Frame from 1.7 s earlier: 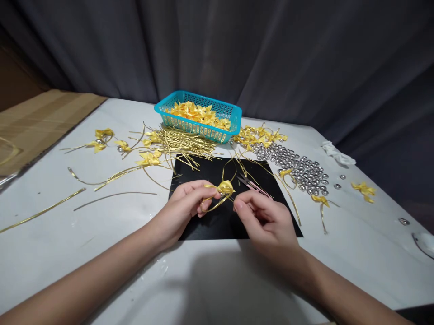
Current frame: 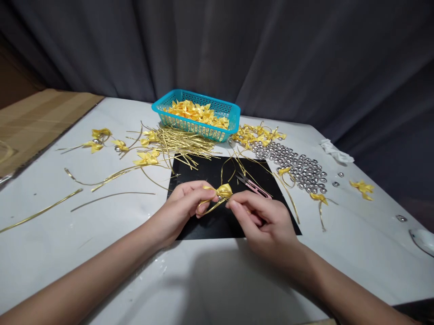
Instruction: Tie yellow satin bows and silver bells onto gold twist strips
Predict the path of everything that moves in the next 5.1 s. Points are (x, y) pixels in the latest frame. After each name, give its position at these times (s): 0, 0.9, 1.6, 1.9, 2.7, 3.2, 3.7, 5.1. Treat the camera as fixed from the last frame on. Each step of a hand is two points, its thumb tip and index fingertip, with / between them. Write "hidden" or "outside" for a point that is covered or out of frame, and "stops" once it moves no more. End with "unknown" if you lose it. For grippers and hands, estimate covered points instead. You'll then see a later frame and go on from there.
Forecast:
yellow satin bow with silver bell and gold loop: (223, 192) (224, 192) (226, 194) (227, 194) (227, 192) (225, 193) (224, 193) (222, 206)
needle with gold thread: (227, 200) (226, 201) hidden hidden hidden hidden hidden (218, 199)
left hand: (219, 192)/(210, 206) (218, 192)/(215, 203) (221, 196)/(218, 209) (222, 197)/(219, 208) (220, 193)/(218, 206) (220, 193)/(219, 206) (219, 192)/(217, 207) (220, 202)/(217, 213)
right hand: (233, 204)/(228, 214) (232, 202)/(223, 210) (230, 204)/(220, 213) (232, 204)/(222, 211) (229, 203)/(220, 211) (225, 202)/(219, 210) (222, 202)/(217, 210) (223, 193)/(217, 198)

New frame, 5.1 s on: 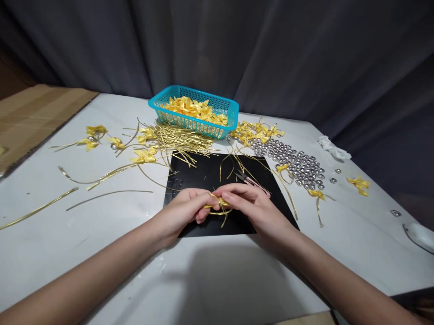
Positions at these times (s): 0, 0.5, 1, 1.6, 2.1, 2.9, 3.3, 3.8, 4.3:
needle with gold thread: (216, 196) (218, 199) (218, 198) (242, 186) (276, 175) (304, 175) (299, 173) (307, 166) (309, 164)
right hand: (222, 190)/(215, 195) (221, 195)/(222, 200) (221, 195)/(221, 202) (245, 180)/(243, 185) (275, 166)/(277, 171) (300, 166)/(302, 166) (298, 165)/(301, 169) (297, 169)/(297, 174) (299, 169)/(300, 174)

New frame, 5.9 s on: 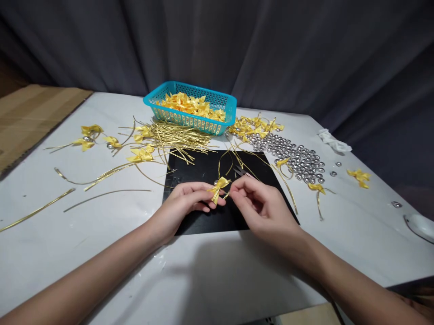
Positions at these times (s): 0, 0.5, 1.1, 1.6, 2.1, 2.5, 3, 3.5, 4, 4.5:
needle with gold thread: (228, 193) (235, 185) (237, 184) (225, 193) (225, 191) (225, 190) (223, 190) (222, 192) (223, 193) (223, 197)
left hand: (219, 194)/(225, 199) (224, 199)/(218, 198) (223, 194)/(217, 193) (218, 190)/(213, 191) (218, 189)/(214, 190) (218, 189)/(214, 190) (219, 187)/(215, 190) (218, 188)/(214, 193) stops
right hand: (231, 192)/(233, 202) (236, 184)/(237, 194) (237, 183)/(237, 193) (230, 193)/(229, 202) (231, 195)/(229, 202) (227, 191)/(226, 196) (226, 194)/(225, 198) (227, 196)/(225, 202) (226, 193)/(225, 197) (226, 192)/(223, 196)

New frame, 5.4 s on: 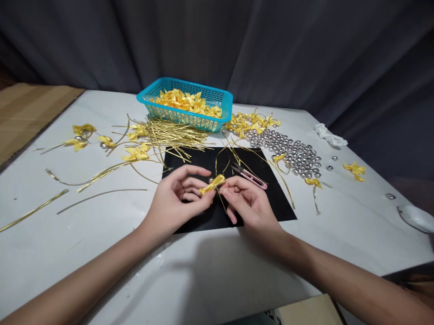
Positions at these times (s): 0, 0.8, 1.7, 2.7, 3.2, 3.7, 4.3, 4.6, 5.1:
yellow satin bow with silver bell and gold loop: (214, 185) (213, 186) (216, 184) (217, 186) (218, 189) (222, 192) stops
left hand: (218, 194)/(210, 180) (209, 193)/(211, 192) (210, 193)/(211, 191) (209, 192)/(210, 193) (209, 193)/(211, 196) (210, 199)/(213, 199) (218, 205)/(220, 207) (220, 211)/(230, 210) (216, 210)/(226, 212)
right hand: (221, 188)/(221, 193) (216, 188)/(219, 194) (221, 190)/(220, 195) (223, 193)/(222, 199) (222, 196)/(220, 201) (226, 202)/(223, 207) (227, 206)/(219, 207) (228, 203)/(219, 204) (223, 204)/(216, 204)

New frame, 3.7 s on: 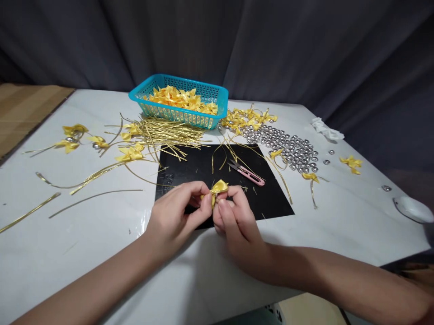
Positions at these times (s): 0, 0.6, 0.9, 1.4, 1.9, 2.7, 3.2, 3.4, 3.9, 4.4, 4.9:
yellow satin bow with silver bell and gold loop: (218, 190) (221, 193) (221, 192) (219, 192) (215, 185) (214, 187) (212, 189) (213, 185) (215, 184) stops
needle with gold thread: hidden hidden hidden hidden hidden hidden hidden hidden (234, 175) (248, 164) (254, 164)
left hand: (206, 197)/(209, 197) (213, 203)/(216, 205) (215, 210)/(225, 208) (212, 208)/(221, 211) (209, 199)/(217, 202) (212, 203)/(216, 205) (211, 204)/(216, 205) (211, 203)/(215, 205) (208, 197)/(210, 202) (209, 195)/(215, 193) (205, 192)/(212, 191)
right hand: (222, 200)/(219, 205) (223, 204)/(215, 205) (224, 201)/(215, 202) (219, 202)/(212, 202) (220, 193)/(217, 194) (223, 190)/(222, 194) (218, 190)/(215, 193) (214, 191)/(210, 191) (233, 176)/(223, 184) (244, 170)/(233, 176) (249, 169)/(239, 177)

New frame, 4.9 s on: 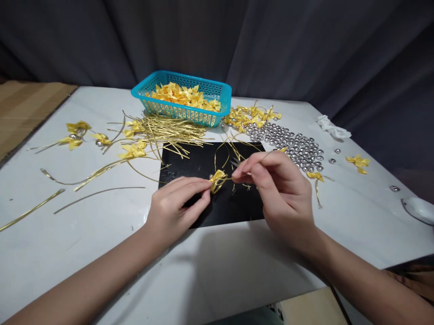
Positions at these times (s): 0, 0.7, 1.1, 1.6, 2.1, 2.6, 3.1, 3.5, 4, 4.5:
yellow satin bow with silver bell and gold loop: (218, 180) (213, 178) (212, 179) (222, 187) (227, 191) (223, 194) (221, 191) (218, 189) (220, 189) (224, 195)
needle with gold thread: (260, 162) (303, 154) (310, 154) (261, 154) (236, 156) (237, 160) (264, 150) (307, 151) (265, 151) (235, 161)
left hand: (208, 190)/(215, 189) (206, 189)/(211, 190) (206, 188)/(210, 189) (211, 196)/(218, 196) (225, 195)/(222, 191) (221, 202)/(218, 193) (218, 198)/(215, 197) (215, 198)/(213, 200) (217, 196)/(214, 193) (229, 203)/(220, 193)
right hand: (254, 167)/(244, 175) (284, 162)/(275, 171) (289, 160)/(279, 167) (260, 158)/(249, 164) (239, 165)/(235, 172) (240, 163)/(236, 170) (258, 155)/(252, 159) (291, 152)/(279, 158) (261, 158)/(252, 163) (235, 170)/(230, 171)

